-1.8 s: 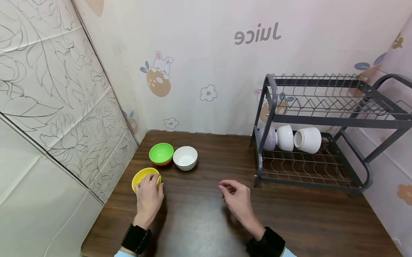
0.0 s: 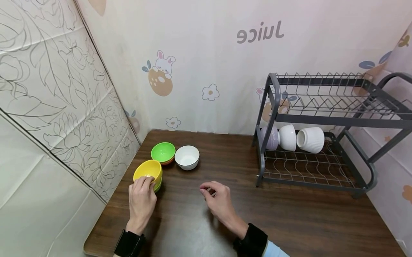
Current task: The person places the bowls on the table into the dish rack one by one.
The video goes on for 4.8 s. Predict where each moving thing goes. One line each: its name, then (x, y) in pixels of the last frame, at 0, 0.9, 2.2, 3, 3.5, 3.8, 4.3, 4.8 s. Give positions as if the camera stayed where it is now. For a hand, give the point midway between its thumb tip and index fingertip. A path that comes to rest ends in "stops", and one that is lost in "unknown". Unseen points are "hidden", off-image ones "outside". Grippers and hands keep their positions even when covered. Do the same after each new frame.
yellow bowl: (148, 171) (168, 170) (187, 166) (204, 162) (216, 163) (224, 161) (244, 159) (266, 158)
left hand: (160, 183) (179, 184) (196, 180) (209, 177) (216, 166) (220, 165) (240, 167) (262, 167)
right hand: (205, 191) (201, 186) (201, 180) (214, 178) (227, 175) (236, 174) (257, 173) (279, 174)

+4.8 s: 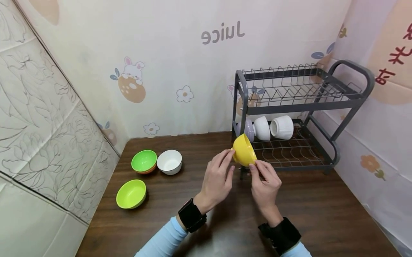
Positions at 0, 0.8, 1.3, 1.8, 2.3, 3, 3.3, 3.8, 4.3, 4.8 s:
yellow bowl: (244, 151) (272, 144) (302, 132) (310, 121) (302, 125) (298, 127) stops
left hand: (241, 160) (254, 155) (252, 156) (249, 156) (246, 156) (242, 156) (243, 156) (242, 156) (243, 164) (233, 168)
right hand: (258, 164) (287, 156) (318, 136) (328, 119) (316, 120) (313, 122) (312, 123) (313, 123) (287, 145) (249, 175)

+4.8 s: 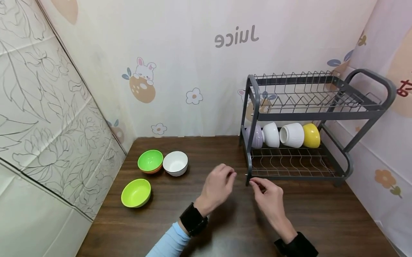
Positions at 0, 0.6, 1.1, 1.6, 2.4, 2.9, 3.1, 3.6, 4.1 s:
bright green bowl: (150, 161) (150, 161) (150, 156) (151, 156) (145, 153) (155, 159) (159, 160) (163, 162) (175, 162)
left hand: (241, 174) (168, 167) (161, 170) (159, 171) (153, 164) (166, 170) (171, 171) (174, 174) (183, 177)
right hand: (257, 182) (215, 183) (195, 182) (189, 183) (189, 183) (187, 180) (187, 178) (185, 174) (188, 173)

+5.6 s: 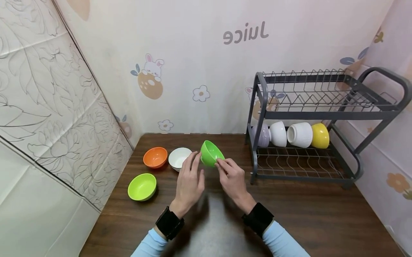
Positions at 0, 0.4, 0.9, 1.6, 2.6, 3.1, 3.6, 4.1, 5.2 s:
bright green bowl: (211, 154) (221, 153) (235, 151) (265, 150) (267, 152) (266, 155) stops
left hand: (208, 162) (218, 162) (229, 159) (252, 156) (263, 170) (264, 171) (263, 171) (263, 171) (195, 170)
right hand: (222, 164) (231, 163) (249, 163) (282, 164) (283, 149) (282, 149) (280, 150) (274, 152) (243, 161)

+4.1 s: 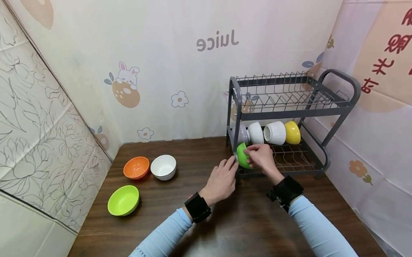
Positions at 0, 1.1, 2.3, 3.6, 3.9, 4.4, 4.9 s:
white bowl with dark rim: (164, 167) (164, 167) (162, 166) (150, 171) (154, 170) (158, 169) (159, 168)
left hand: (243, 170) (178, 175) (172, 176) (160, 178) (165, 179) stops
right hand: (252, 150) (223, 162) (196, 171) (171, 177) stops

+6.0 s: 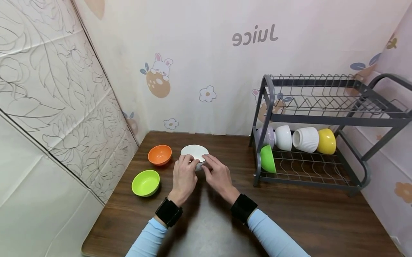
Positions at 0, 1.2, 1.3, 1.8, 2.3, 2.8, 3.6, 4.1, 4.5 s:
white bowl with dark rim: (195, 155) (220, 157) (221, 158) (231, 155) (258, 155) (281, 156) (295, 156) (292, 157) (292, 157)
left hand: (201, 166) (219, 158) (218, 157) (221, 154) (246, 155) (257, 155) (265, 166) (267, 171) (266, 171)
right hand: (208, 162) (227, 167) (230, 167) (244, 166) (274, 168) (299, 168) (313, 158) (311, 157) (310, 157)

